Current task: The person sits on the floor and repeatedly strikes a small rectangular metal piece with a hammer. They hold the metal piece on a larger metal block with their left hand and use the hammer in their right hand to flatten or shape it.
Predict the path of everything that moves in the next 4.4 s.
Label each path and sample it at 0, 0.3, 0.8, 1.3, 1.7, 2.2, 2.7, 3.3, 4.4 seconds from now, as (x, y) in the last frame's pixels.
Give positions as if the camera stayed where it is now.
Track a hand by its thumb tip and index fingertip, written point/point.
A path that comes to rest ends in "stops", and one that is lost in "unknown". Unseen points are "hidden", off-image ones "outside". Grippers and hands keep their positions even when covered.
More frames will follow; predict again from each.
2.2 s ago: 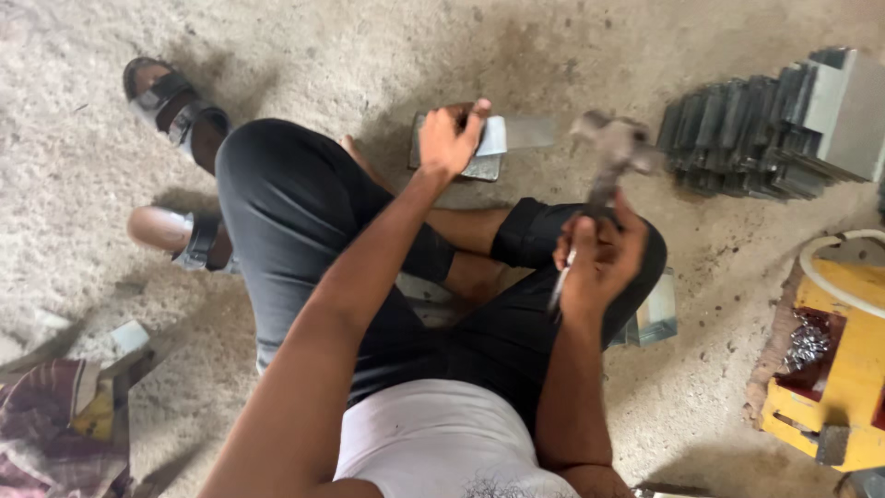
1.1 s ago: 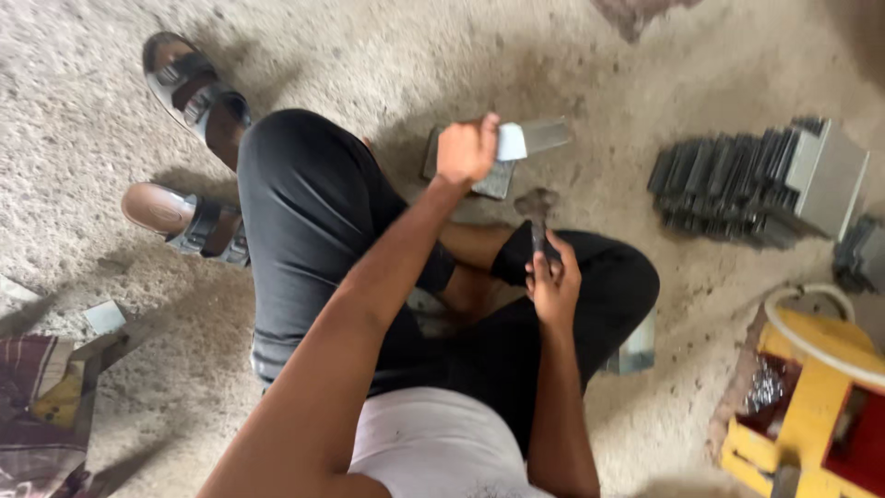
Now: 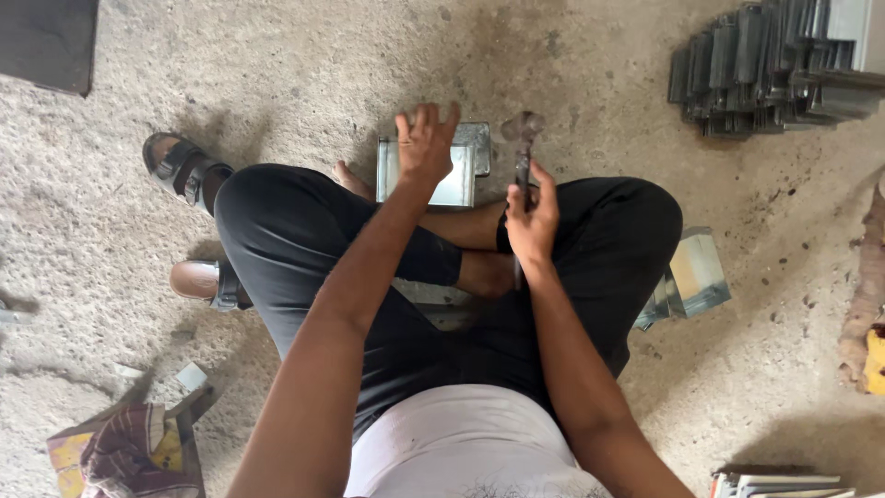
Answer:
ball-peen hammer: (523, 180) (536, 152) (520, 173) (595, 136) (520, 166) (606, 128) (569, 153) (461, 150) (527, 167)
shallow rectangular sheet-metal tray: (426, 173) (433, 169) (436, 161) (435, 133) (433, 131) (469, 115) (478, 122) (482, 131) (435, 109)
left hand: (434, 151)/(452, 108) (439, 141)/(464, 114) (445, 137)/(464, 111) (457, 124)/(459, 109) (457, 123)/(457, 108) (438, 132)/(435, 95) (442, 146)/(433, 109) (449, 145)/(441, 111) (465, 114)/(444, 82)
right hand: (510, 186)/(530, 161) (527, 181)/(541, 155) (512, 188)/(523, 167) (584, 170)/(608, 149) (521, 164)/(534, 148) (576, 191)/(629, 149) (527, 218)/(578, 183) (465, 172)/(477, 134) (519, 178)/(533, 163)

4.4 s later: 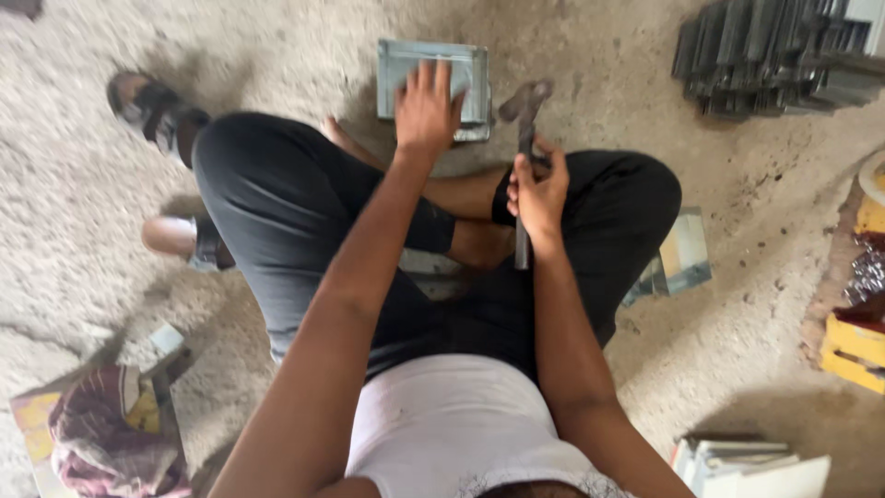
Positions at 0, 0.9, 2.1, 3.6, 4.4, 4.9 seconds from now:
ball-peen hammer: (526, 152) (535, 147) (591, 191) (581, 111) (530, 134) (526, 122)
shallow rectangular sheet-metal tray: (433, 84) (429, 115) (501, 91) (431, 116) (434, 118) (440, 100)
left hand: (463, 91)/(444, 56) (469, 84)/(440, 101) (447, 95)/(460, 96) (406, 101)/(404, 51) (405, 90)/(407, 37) (412, 96)/(420, 36)
right hand: (517, 163)/(532, 148) (521, 174)/(547, 152) (543, 237)/(586, 217) (548, 145)/(581, 126) (514, 149)/(535, 118) (515, 149)/(531, 123)

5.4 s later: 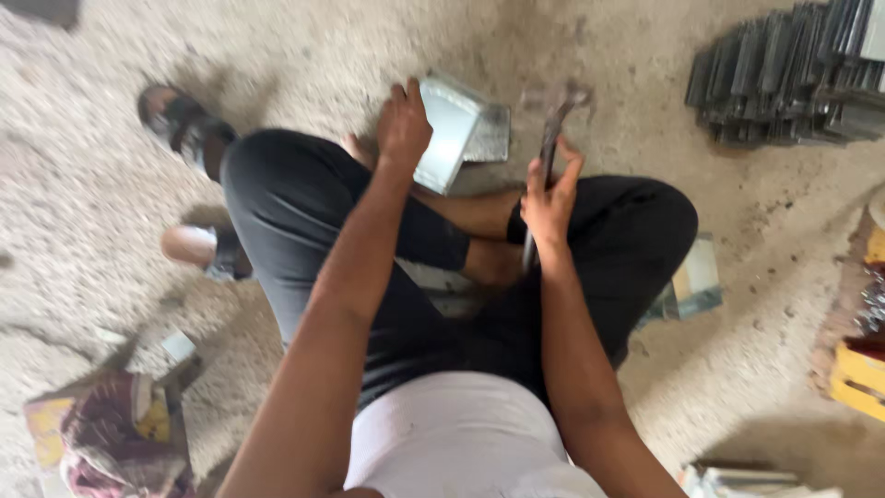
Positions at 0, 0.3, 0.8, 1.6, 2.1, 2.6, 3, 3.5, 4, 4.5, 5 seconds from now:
ball-peen hammer: (546, 155) (517, 175) (513, 177) (460, 186) (460, 186) (460, 186) (449, 175) (462, 177) (558, 155) (553, 158) (589, 159)
shallow rectangular sheet-metal tray: (442, 131) (439, 131) (417, 96) hidden hidden hidden hidden hidden hidden hidden hidden
shallow rectangular sheet-metal tray: (696, 277) (696, 277) (696, 277) (685, 262) (681, 270) (538, 114) (435, 127) (434, 124) (434, 127) (451, 151) (456, 152)
left hand: (415, 103)/(411, 67) (427, 85)/(419, 70) (391, 101)/(373, 79) (273, 75)/(276, 57) (333, 60)/(347, 50) (382, 71)/(387, 64) (425, 113)/(416, 81) (407, 103)/(402, 93) (408, 102)/(412, 78) (445, 113)/(464, 104) (452, 115)/(477, 102)
right hand: (532, 162)/(556, 142) (504, 177)/(523, 158) (497, 177)/(516, 162) (717, 225)/(722, 226) (661, 286)/(662, 299) (561, 152)/(558, 143) (468, 175)/(468, 173) (443, 200)/(455, 179) (550, 148)/(544, 145) (540, 197)/(548, 158) (563, 184)/(586, 143)

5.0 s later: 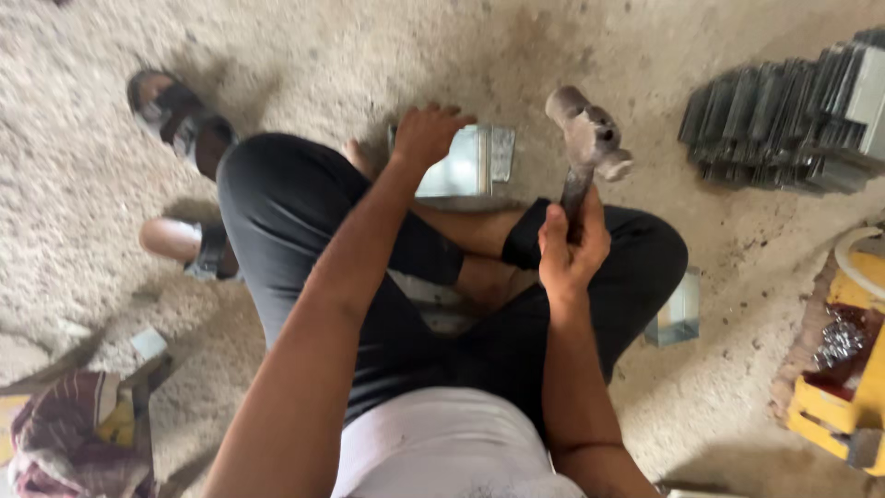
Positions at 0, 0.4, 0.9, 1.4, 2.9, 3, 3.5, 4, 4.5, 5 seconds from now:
ball-peen hammer: (578, 180) (502, 171) (601, 163) (640, 205) (552, 173) (541, 176) (719, 217) (581, 133) (516, 166) (564, 168)
shallow rectangular sheet-metal tray: (445, 162) (454, 160) (446, 130) (492, 126) (456, 135) (456, 135) (512, 133) (514, 122) (512, 122) (464, 139)
left hand: (446, 125)/(471, 115) (450, 126)/(458, 116) (456, 132)/(471, 107) (451, 140)/(459, 102) (476, 130)/(480, 118) (475, 129)/(481, 115) (476, 153)/(473, 125) (481, 148)/(474, 124) (477, 148)/(472, 113) (476, 139)/(484, 115)
right hand: (557, 201)/(580, 164) (502, 193)/(519, 169) (587, 189)/(618, 163) (596, 249)/(659, 235) (546, 189)/(565, 166) (529, 190)/(546, 166) (643, 257)/(703, 258) (536, 194)/(558, 170) (503, 206)/(515, 176) (550, 198)/(569, 179)

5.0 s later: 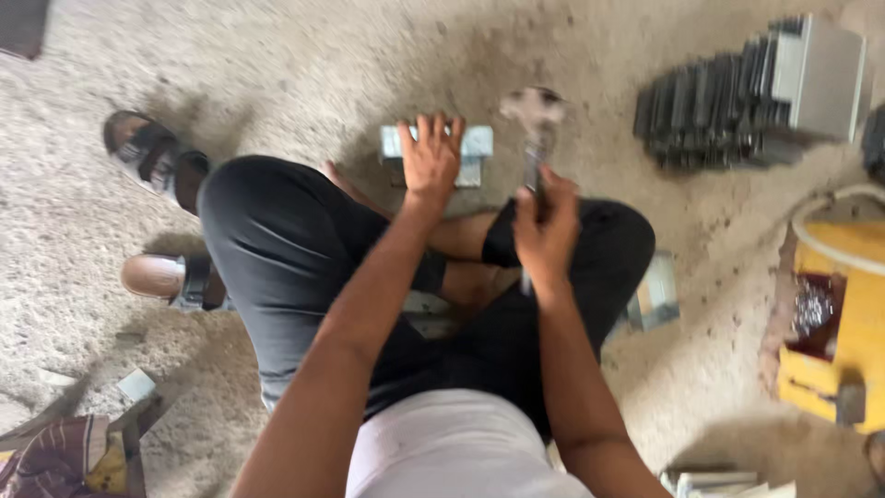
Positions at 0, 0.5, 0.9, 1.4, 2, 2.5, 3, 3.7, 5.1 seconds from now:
ball-peen hammer: (534, 163) (520, 166) (518, 187) (522, 180) (579, 192) (508, 249) (565, 229) (522, 164) (518, 191)
shallow rectangular sheet-metal tray: (437, 142) (425, 150) (421, 153) (414, 139) (416, 148) (471, 129) (485, 124) (492, 128) (415, 133)
left hand: (448, 143)/(454, 119) (435, 139)/(441, 121) (420, 123)/(429, 93) (456, 182)/(443, 159) (452, 120)/(430, 135) (433, 119)/(429, 117) (438, 128)/(443, 129) (445, 133)/(450, 134) (442, 144)/(452, 116)
right hand: (524, 189)/(540, 169) (515, 187)/(527, 165) (507, 202)/(525, 176) (507, 201)/(536, 172) (549, 216)/(584, 190) (495, 266)/(513, 228) (525, 244)/(548, 229) (516, 211)/(529, 180) (505, 211)/(519, 188)

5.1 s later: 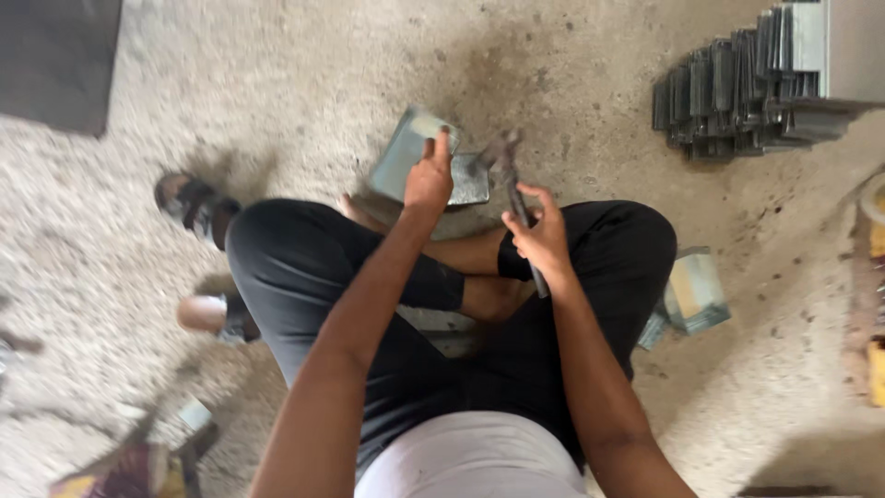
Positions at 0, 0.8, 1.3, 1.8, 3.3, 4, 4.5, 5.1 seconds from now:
ball-peen hammer: (516, 196) (511, 182) (539, 160) (510, 185) (514, 159) (552, 155) (464, 156) (495, 159)
shallow rectangular sheet-metal tray: (412, 156) (443, 201) (450, 197) (457, 191) (427, 154) (468, 121) (475, 131) (423, 160)
left hand: (440, 162)/(445, 134) (430, 174)/(457, 154) (439, 172)/(466, 151) (449, 160)/(469, 142) (448, 147)/(447, 138) (443, 160)/(436, 136) (445, 161)/(436, 136) (443, 156)/(445, 137)
right hand: (505, 219)/(517, 193) (503, 211)/(521, 180) (524, 200)/(543, 174) (509, 219)/(520, 193) (511, 194)/(524, 167) (518, 217)/(550, 190) (469, 197)/(476, 165) (496, 204)/(511, 176)

